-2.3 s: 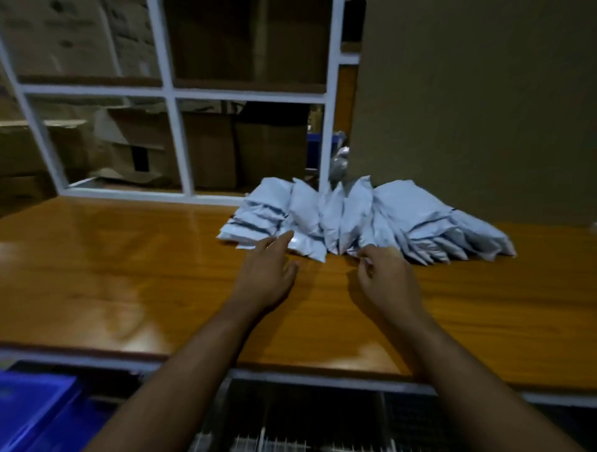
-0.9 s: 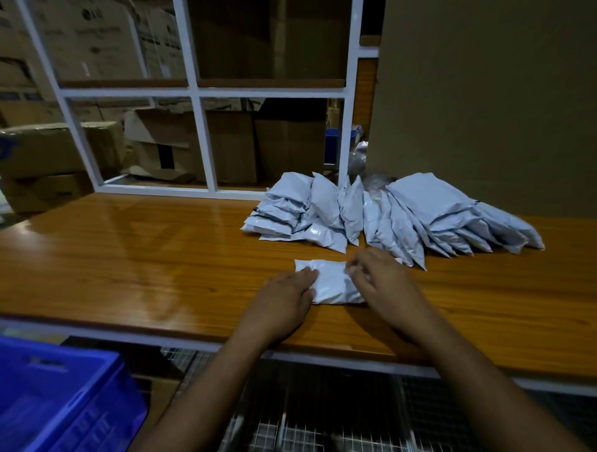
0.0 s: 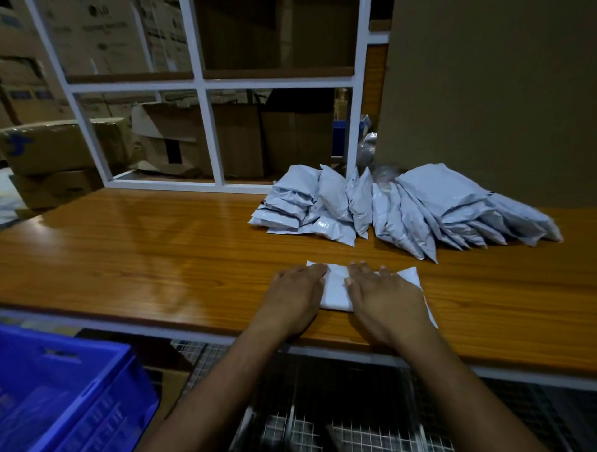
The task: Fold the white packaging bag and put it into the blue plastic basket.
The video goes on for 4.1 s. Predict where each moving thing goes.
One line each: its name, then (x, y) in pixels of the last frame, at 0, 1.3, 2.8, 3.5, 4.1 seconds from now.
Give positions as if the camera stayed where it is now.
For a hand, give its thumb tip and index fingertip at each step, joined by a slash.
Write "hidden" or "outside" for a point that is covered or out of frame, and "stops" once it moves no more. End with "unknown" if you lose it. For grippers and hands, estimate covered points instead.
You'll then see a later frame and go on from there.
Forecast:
white packaging bag: (364, 290) (357, 289) (355, 284) (354, 285) (346, 287)
left hand: (320, 276)/(326, 262) (334, 274)/(329, 255) (380, 271)/(376, 256) (334, 255)/(333, 230) (326, 274)/(323, 254)
right hand: (351, 279)/(356, 271) (373, 275)/(365, 265) (405, 285)/(400, 264) (357, 270)/(361, 248) (361, 247)/(357, 254)

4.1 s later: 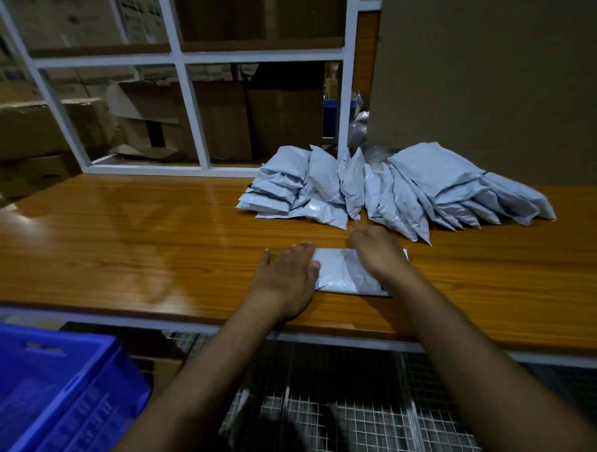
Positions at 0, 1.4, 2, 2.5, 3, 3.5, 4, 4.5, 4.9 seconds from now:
white packaging bag: (338, 271) (341, 274) (343, 274) (340, 272) (346, 272) (335, 272) (347, 278) (351, 280) (355, 279)
left hand: (317, 259)/(313, 239) (287, 272)/(291, 247) (307, 257)/(305, 245) (313, 256)/(311, 230) (327, 260)/(324, 244) (330, 263)/(302, 240) (305, 262)/(284, 251) (254, 280)/(289, 262) (305, 271)/(310, 250)
right hand: (353, 230)/(349, 237) (301, 258)/(300, 240) (325, 265)/(326, 244) (359, 265)/(352, 245) (341, 260)/(344, 235) (338, 260)/(349, 238) (362, 263)/(386, 254) (416, 289)/(393, 278) (337, 254)/(333, 240)

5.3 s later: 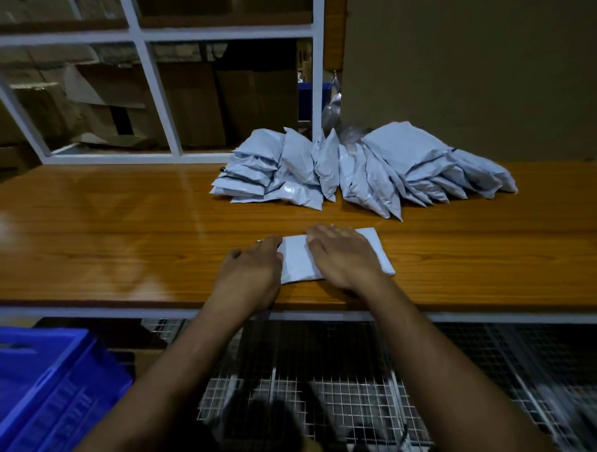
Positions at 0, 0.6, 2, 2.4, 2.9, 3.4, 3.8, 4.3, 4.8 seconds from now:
white packaging bag: (322, 256) (320, 255) outside outside outside outside hidden hidden hidden
left hand: (277, 255)/(279, 236) (277, 248)/(266, 228) outside outside outside outside (203, 242)/(201, 190) (294, 218)/(292, 184) (289, 217)/(283, 180)
right hand: (311, 236)/(308, 222) (353, 234)/(363, 221) outside outside outside outside (242, 213)/(237, 189) (392, 171)/(392, 167) (420, 156)/(416, 150)

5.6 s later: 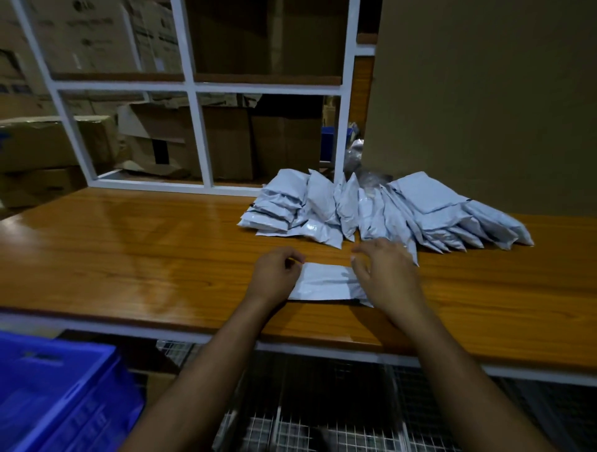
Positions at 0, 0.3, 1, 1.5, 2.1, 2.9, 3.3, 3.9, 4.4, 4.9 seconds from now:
white packaging bag with black stripe: (331, 282) (330, 283) (340, 288) (331, 288) (339, 290) (347, 290) (344, 288) (340, 290) (345, 294) (328, 290)
left hand: (298, 263)/(305, 260) (297, 260)/(303, 262) (312, 269)/(312, 255) (312, 275)/(311, 255) (328, 279)/(323, 259) (333, 277)/(336, 262) (342, 262)/(338, 260) (362, 288)/(356, 261) (318, 260)/(314, 242) (318, 279)/(315, 258)
right hand: (355, 252)/(353, 253) (341, 252)/(344, 243) (317, 272)/(325, 252) (330, 277)/(329, 259) (350, 272)/(351, 256) (366, 270)/(362, 265) (354, 286)/(360, 260) (371, 304)/(375, 267) (360, 252)/(361, 239) (333, 286)/(340, 262)

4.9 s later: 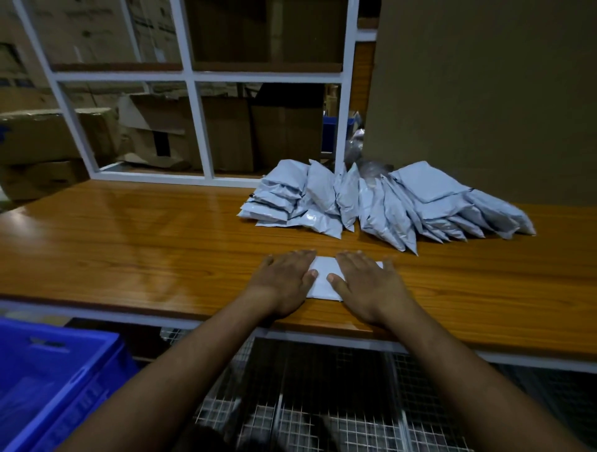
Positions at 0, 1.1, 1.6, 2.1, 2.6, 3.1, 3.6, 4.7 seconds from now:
left hand: (316, 269)/(314, 248) (300, 248)/(304, 236) (313, 261)/(316, 245) (328, 263)/(326, 247) (331, 264)/(330, 249) (324, 262)/(322, 248) (327, 267)/(321, 252) (321, 287)/(302, 249)
right hand: (331, 275)/(338, 251) (372, 246)/(358, 236) (349, 262)/(344, 250) (345, 263)/(343, 246) (345, 265)/(340, 251) (342, 265)/(338, 248) (353, 269)/(356, 251) (349, 294)/(355, 247)

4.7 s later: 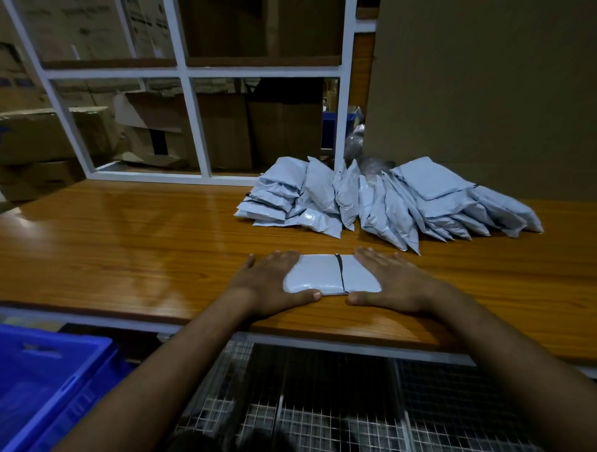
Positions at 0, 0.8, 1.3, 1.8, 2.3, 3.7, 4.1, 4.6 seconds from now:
white packaging bag with black stripe: (329, 274) (263, 306) outside outside outside hidden hidden hidden
white packaging bag: (400, 213) (400, 213) (400, 213) (400, 213) (400, 213) (400, 213) (400, 213) (397, 189)
left hand: (319, 290)/(299, 250) (251, 347)/(259, 290) outside outside outside (254, 238)/(251, 195) (317, 239)/(315, 209) (314, 237)/(308, 208)
right hand: (348, 297)/(354, 247) (304, 313)/(301, 258) (21, 399)/outside outside outside (313, 238)/(319, 206) (380, 240)/(389, 205) (412, 218)/(414, 208)

